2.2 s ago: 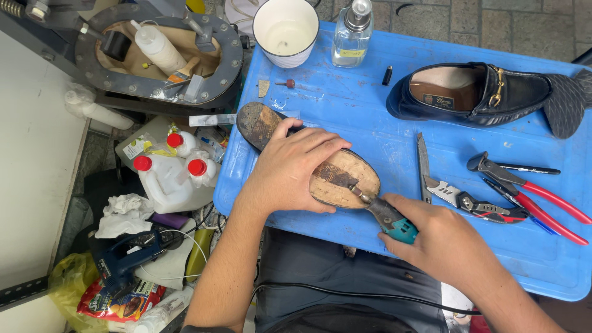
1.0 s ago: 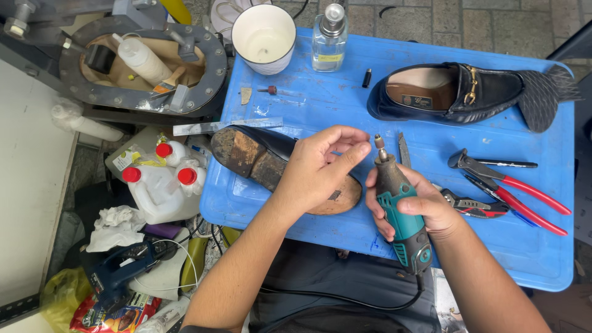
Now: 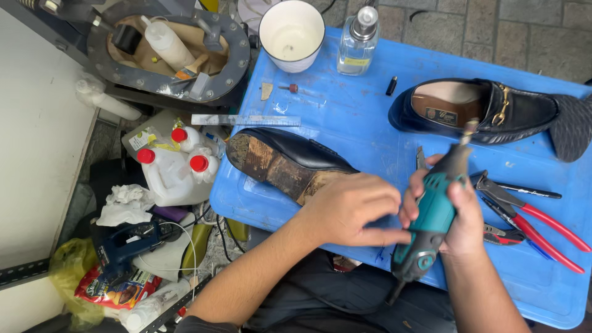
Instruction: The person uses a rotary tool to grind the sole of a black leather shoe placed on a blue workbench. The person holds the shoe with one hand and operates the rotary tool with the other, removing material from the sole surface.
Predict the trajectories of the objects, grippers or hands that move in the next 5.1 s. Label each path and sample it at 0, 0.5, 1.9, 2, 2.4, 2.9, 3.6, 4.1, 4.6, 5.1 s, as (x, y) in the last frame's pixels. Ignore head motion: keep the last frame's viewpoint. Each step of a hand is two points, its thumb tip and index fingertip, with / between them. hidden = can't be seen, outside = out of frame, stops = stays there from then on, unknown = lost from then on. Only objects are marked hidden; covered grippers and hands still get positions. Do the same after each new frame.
black leather shoe with stripped tan sole: (299, 168) (299, 168) (299, 168) (299, 168) (299, 168) (299, 168) (299, 168) (303, 174) (311, 171) (313, 172)
teal corded rotary tool: (433, 210) (416, 229) (413, 226) (413, 226) (414, 225) (451, 207) (458, 202) (441, 208) (413, 212) (405, 201)
left hand: (407, 243)/(395, 219) (404, 172)/(420, 169) (402, 156)/(421, 163) (402, 155)/(420, 163) (405, 152)/(423, 160) (429, 269)/(420, 209) (415, 266)/(411, 217) (286, 198)/(311, 149) (297, 194)/(325, 144) (299, 195)/(326, 146)
right hand: (460, 186)/(432, 160) (425, 224)/(390, 195) (417, 222)/(384, 193) (417, 223)/(384, 193) (418, 222)/(384, 193) (483, 192)/(454, 163) (497, 185)/(469, 169) (459, 187)/(444, 164) (385, 229)/(386, 181) (377, 215)/(380, 168)

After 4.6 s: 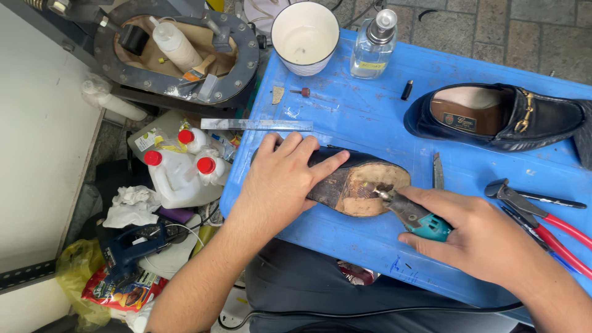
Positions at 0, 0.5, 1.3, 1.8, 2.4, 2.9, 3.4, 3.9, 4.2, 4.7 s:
teal corded rotary tool: (435, 227) (427, 216) (423, 217) (423, 215) (418, 216) (419, 218) (417, 220) (416, 225) stops
right hand: (404, 243)/(406, 192) (396, 228)/(400, 179) (399, 226)/(397, 182) (398, 224)/(397, 179) (394, 226)/(394, 182) (393, 228)/(393, 183) (397, 231)/(393, 186) (389, 233)/(389, 189) stops

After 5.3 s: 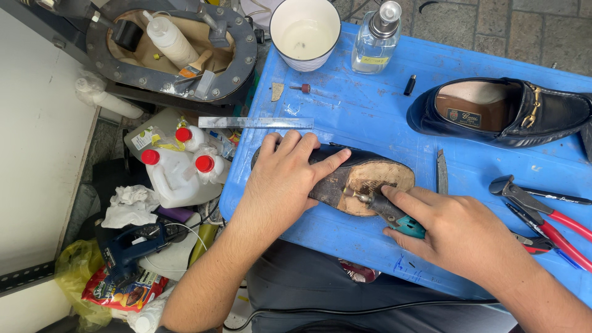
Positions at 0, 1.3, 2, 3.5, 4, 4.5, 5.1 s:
teal corded rotary tool: (414, 228) (419, 223) (415, 231) (422, 216) (428, 215) (422, 223) (426, 221)
right hand: (389, 236)/(385, 189) (396, 231)/(399, 193) (391, 239)/(393, 199) (394, 225)/(398, 181) (405, 223)/(408, 181) (400, 233)/(403, 193) (403, 229)/(412, 193)

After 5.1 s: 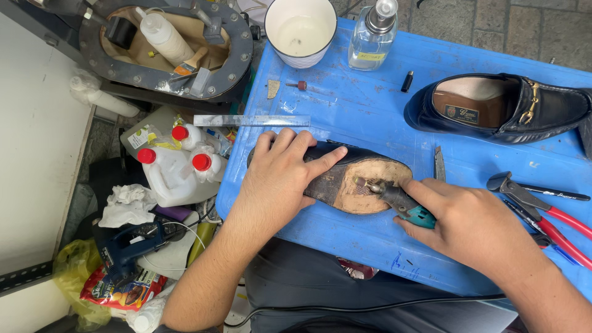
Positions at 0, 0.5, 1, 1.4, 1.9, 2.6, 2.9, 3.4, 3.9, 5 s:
teal corded rotary tool: (425, 217) (429, 229) (414, 234) (409, 241) (414, 235) (412, 238) (412, 234) (410, 234) (409, 232) (408, 229)
left hand: (311, 202)/(344, 151) (335, 210)/(335, 144) (335, 212)/(331, 147) (333, 211)/(329, 146) (333, 212)/(329, 147) (334, 211)/(331, 145) (334, 211)/(330, 145) stops
right hand: (401, 225)/(410, 189) (392, 228)/(418, 188) (384, 237)/(404, 190) (377, 241)/(395, 188) (386, 240)/(403, 192) (381, 237)/(400, 187) (380, 235)/(400, 189) (381, 235)/(399, 187) (380, 233)/(397, 184) (381, 230)/(399, 175)

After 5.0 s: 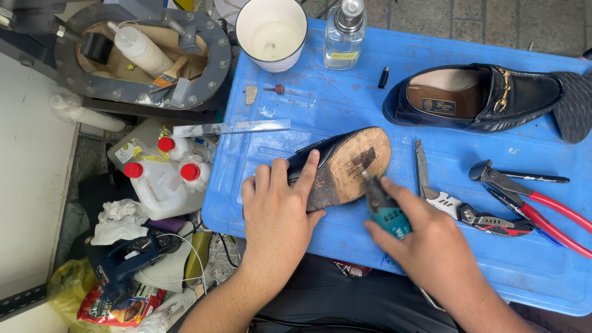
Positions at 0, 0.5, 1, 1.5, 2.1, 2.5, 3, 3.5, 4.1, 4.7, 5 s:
teal corded rotary tool: (395, 227) (397, 233) (394, 232) (393, 228) (410, 224) (403, 229) (399, 231) (408, 224) (407, 231) (404, 237) (401, 238)
right hand: (368, 230)/(383, 174) (371, 237)/(383, 191) (368, 235)/(380, 181) (364, 230)/(379, 177) (383, 225)/(399, 179) (375, 232)/(390, 180) (373, 237)/(387, 191) (378, 225)/(397, 176) (379, 231)/(395, 181) (376, 242)/(388, 194) (376, 243)/(388, 193)

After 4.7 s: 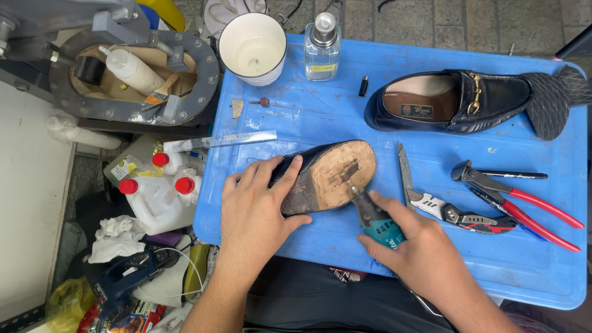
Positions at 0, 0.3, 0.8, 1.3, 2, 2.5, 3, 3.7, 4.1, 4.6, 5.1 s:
teal corded rotary tool: (388, 238) (386, 239) (399, 229) (421, 223) (436, 207) (432, 222) (423, 225) (418, 228) (418, 233) stops
left hand: (309, 225)/(298, 157) (316, 225)/(297, 157) (317, 224)/(299, 155) (375, 174)/(369, 156) (362, 230)/(332, 160) (342, 213)/(320, 142) (342, 217)/(325, 143) (345, 215)/(324, 144) (347, 216)/(324, 144) (346, 218)/(326, 144) (342, 222)/(326, 146)
right hand: (362, 244)/(372, 196) (362, 245)/(371, 196) (376, 234)/(391, 191) (429, 214)/(395, 175) (450, 196)/(446, 158) (406, 237)/(407, 183) (395, 234)/(393, 178) (395, 237)/(396, 185) (393, 239)/(395, 186) (394, 245)/(392, 192) (394, 244)/(393, 192)

